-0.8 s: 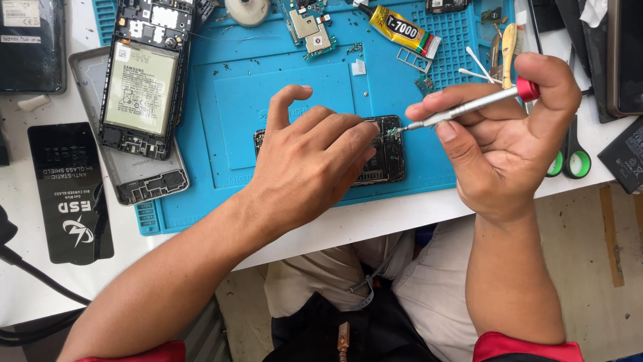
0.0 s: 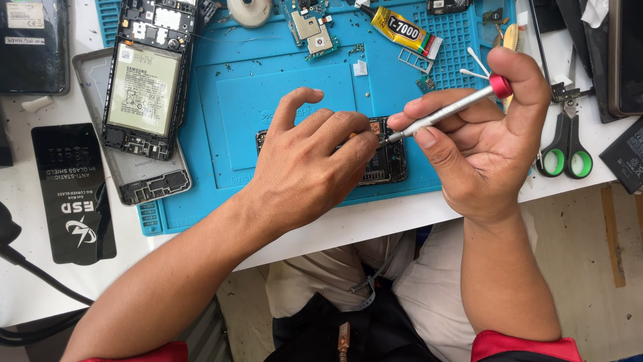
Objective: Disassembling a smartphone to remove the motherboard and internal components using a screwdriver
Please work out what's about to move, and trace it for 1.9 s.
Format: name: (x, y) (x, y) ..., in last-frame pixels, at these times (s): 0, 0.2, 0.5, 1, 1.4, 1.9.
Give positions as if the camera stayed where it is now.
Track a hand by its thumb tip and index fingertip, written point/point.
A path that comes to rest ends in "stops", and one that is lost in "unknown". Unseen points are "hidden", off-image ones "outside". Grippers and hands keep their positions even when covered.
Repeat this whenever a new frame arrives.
right hand: (418, 128)/(490, 61) (421, 125)/(494, 58) (424, 125)/(499, 53) (424, 124)/(497, 52) (424, 123)/(496, 53) (431, 121)/(509, 51)

